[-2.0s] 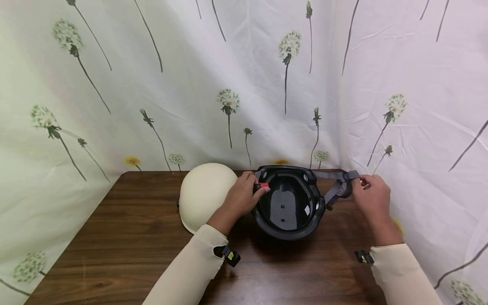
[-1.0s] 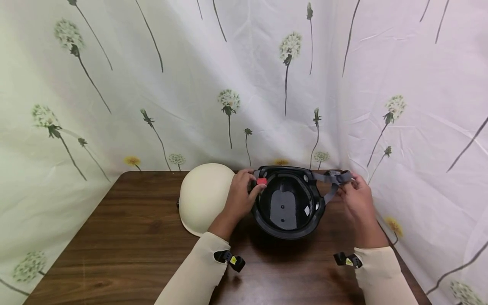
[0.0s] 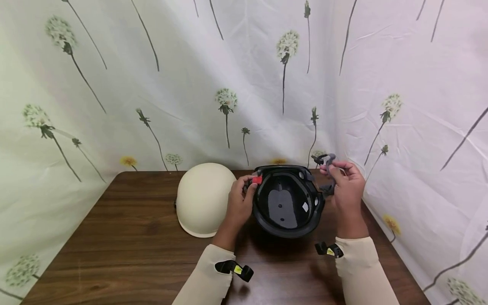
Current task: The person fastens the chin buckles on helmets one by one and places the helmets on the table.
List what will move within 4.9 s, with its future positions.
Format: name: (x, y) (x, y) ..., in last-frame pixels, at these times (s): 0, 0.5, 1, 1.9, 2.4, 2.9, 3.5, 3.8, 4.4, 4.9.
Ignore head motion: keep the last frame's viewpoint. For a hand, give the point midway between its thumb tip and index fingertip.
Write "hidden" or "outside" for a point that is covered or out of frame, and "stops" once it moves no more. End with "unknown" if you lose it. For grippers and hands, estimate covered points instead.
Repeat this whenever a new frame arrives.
left hand: (246, 181) (246, 182) (244, 182) (247, 182) (247, 182) (249, 183) (250, 185) (251, 185) stops
right hand: (321, 164) (310, 170) (309, 165) (296, 170) (293, 168) (284, 175) (272, 181) (269, 183) stops

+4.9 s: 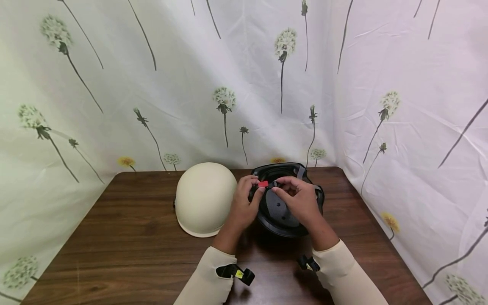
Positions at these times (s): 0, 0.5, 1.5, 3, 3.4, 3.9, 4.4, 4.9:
left hand: (253, 186) (255, 187) (255, 187) (249, 188) (248, 190) (251, 194) (256, 195) (257, 200)
right hand: (264, 185) (262, 186) (263, 186) (292, 183) (296, 182) (300, 178) (294, 175) (286, 174)

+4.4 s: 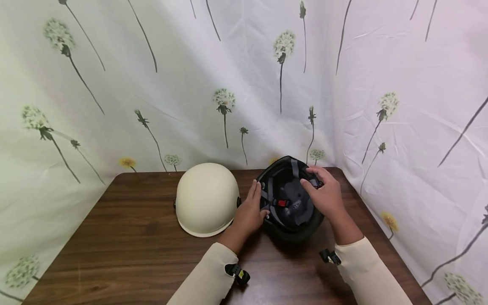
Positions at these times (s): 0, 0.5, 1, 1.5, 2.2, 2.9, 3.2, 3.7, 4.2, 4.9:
left hand: (256, 195) (257, 200) (256, 200) (259, 201) (256, 180) (278, 162) stops
right hand: (293, 175) (285, 174) (286, 173) (285, 172) (283, 172) (282, 172) (282, 173) (285, 176) (293, 192) (292, 204)

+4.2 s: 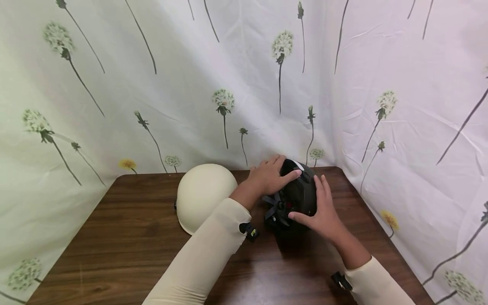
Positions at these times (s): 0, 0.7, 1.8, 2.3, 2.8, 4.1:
left hand: (282, 163) (280, 162) (274, 165) (266, 167) (259, 171) (257, 173)
right hand: (293, 191) (292, 204) (291, 204) (287, 205) stops

